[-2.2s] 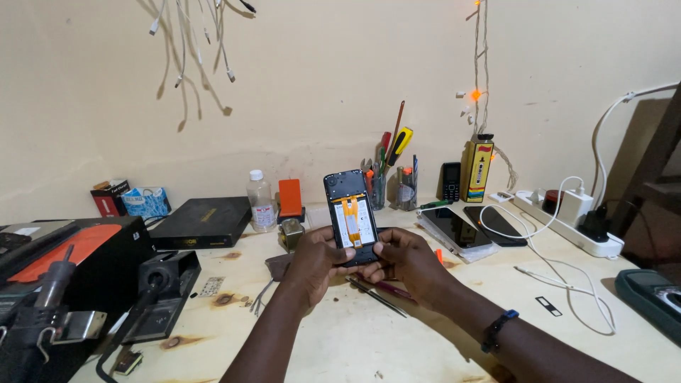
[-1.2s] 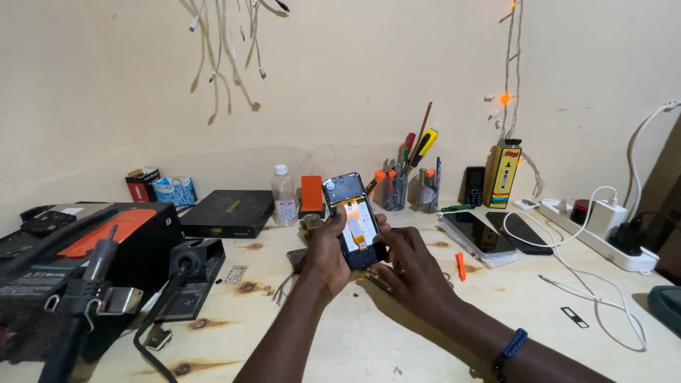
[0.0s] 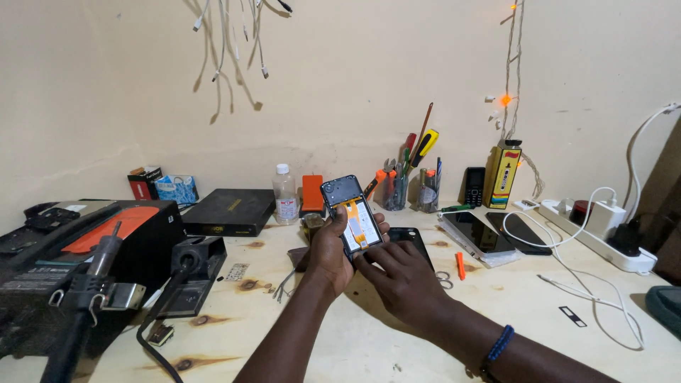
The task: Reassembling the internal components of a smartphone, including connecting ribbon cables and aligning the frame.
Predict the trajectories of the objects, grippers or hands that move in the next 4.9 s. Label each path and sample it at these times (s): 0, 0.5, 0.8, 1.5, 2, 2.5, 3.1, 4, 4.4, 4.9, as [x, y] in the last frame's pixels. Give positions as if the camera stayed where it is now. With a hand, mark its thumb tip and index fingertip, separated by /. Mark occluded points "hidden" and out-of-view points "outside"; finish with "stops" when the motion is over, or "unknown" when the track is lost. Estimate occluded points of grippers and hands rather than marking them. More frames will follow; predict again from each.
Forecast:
open smartphone with exposed battery: [352, 221] [360, 223] [356, 222] [339, 221] [341, 221] [339, 217] [355, 220] [369, 217] [367, 221] [374, 217]
left hand: [339, 205]/[368, 207] [359, 219]/[371, 213] [363, 222]/[363, 216] [361, 233]/[356, 232] [363, 240]/[360, 211] [356, 244]/[356, 203] [365, 253]/[384, 215] [389, 261]/[373, 220] [387, 258]/[374, 220] [387, 251]/[375, 228]
right hand: [373, 271]/[356, 258] [371, 268]/[363, 257] [369, 272]/[365, 257] [371, 271]/[365, 252] [376, 271]/[359, 254] [397, 239]/[394, 231] [389, 245]/[387, 254] [403, 240]/[397, 246] [397, 245]/[397, 254] [403, 246]/[395, 246]

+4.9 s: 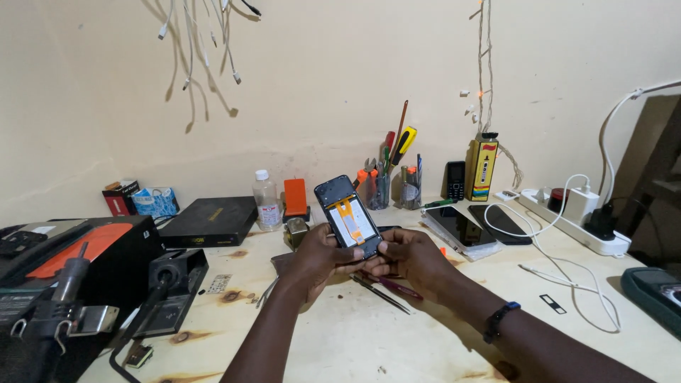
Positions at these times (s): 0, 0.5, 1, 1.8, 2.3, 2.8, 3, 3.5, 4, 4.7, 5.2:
open smartphone with exposed battery: [349, 218] [354, 215] [353, 217] [356, 216] [339, 224] [297, 220] [284, 217] [294, 225] [332, 236] [269, 213] [296, 220]
left hand: [363, 252]/[351, 230] [362, 256]/[355, 236] [343, 249]/[342, 238] [357, 252]/[352, 233] [355, 217]/[366, 215] [306, 198]/[318, 200] [296, 195]/[305, 200] [318, 213]/[315, 216] [351, 228]/[350, 223] [291, 206]/[285, 200] [319, 213]/[314, 209]
right hand: [380, 246]/[373, 246] [380, 246]/[374, 244] [373, 251]/[368, 243] [381, 249]/[369, 241] [371, 252]/[359, 244] [413, 212]/[409, 213] [420, 221]/[416, 215] [365, 271]/[361, 269] [404, 177]/[396, 178] [407, 170]/[405, 169] [446, 185]/[438, 187]

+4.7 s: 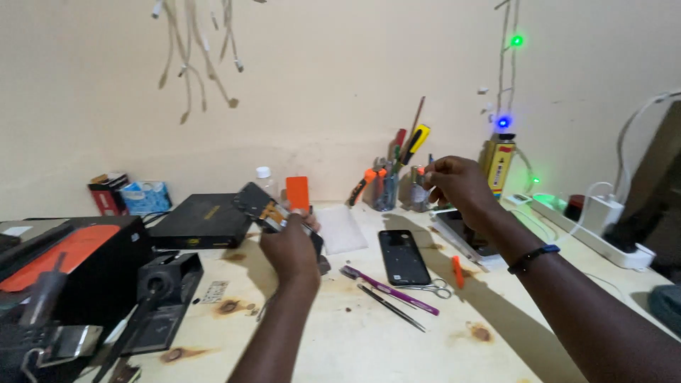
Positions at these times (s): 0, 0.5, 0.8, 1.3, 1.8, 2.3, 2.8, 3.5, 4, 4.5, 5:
open smartphone with exposed battery: [278, 218] [308, 228] [324, 236] [322, 232] [328, 246] stops
small green screwdriver: [454, 209] [454, 209] [449, 199] [442, 189] [447, 228] [444, 229] [409, 240] stops
left hand: [302, 211]/[295, 204] [333, 221]/[328, 217] [348, 226]/[341, 218] [348, 223]/[342, 217] [346, 232]/[348, 226] [348, 233]/[350, 229] [348, 233]/[347, 225] stops
right hand: [429, 176]/[426, 174] [465, 191]/[456, 193] [454, 204]/[445, 203] [445, 194]/[444, 185] [440, 224]/[454, 211] [443, 224]/[452, 211] [423, 230]/[425, 219] stops

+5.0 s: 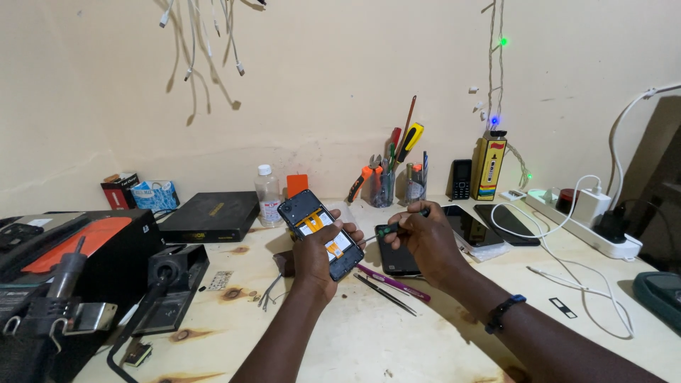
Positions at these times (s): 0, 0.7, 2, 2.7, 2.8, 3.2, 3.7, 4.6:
small green screwdriver: [394, 227] [393, 226] [399, 218] [398, 219] [398, 219] [389, 224] [384, 227] [370, 241]
left hand: [340, 222]/[340, 212] [339, 222]/[341, 213] [360, 235]/[350, 220] [360, 234]/[351, 221] [352, 230]/[347, 220] [338, 225]/[336, 216] [338, 225]/[335, 216] [334, 220]/[332, 217]
right hand: [405, 220]/[409, 206] [404, 219]/[408, 206] [411, 214]/[417, 200] [408, 213]/[414, 200] [406, 213]/[414, 199] [393, 220]/[399, 204] [387, 224]/[394, 208] [367, 230]/[366, 219]

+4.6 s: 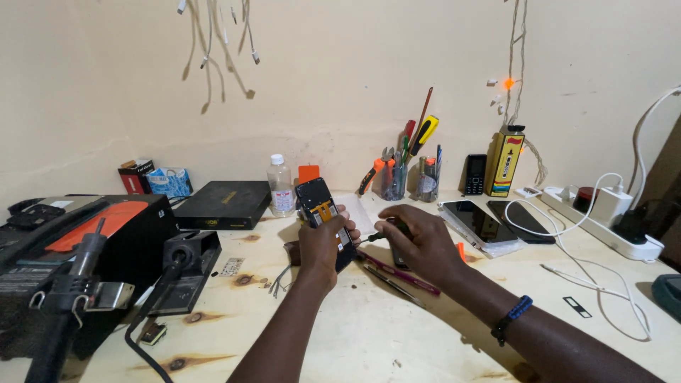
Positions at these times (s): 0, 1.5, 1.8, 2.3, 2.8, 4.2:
open smartphone with exposed battery: [325, 223] [323, 224] [328, 225] [323, 226] [327, 227] [340, 225]
small green screwdriver: [383, 234] [383, 229] [399, 217] [435, 216] [427, 211] [413, 214]
left hand: [347, 212]/[345, 209] [345, 215]/[344, 211] [349, 216]/[348, 211] [342, 212]/[344, 210] [347, 216]/[348, 213] [369, 228]/[358, 215]
right hand: [381, 223]/[379, 212] [381, 232]/[381, 209] [395, 220]/[400, 193] [436, 217]/[441, 199] [425, 209]/[435, 194] [416, 210]/[423, 201]

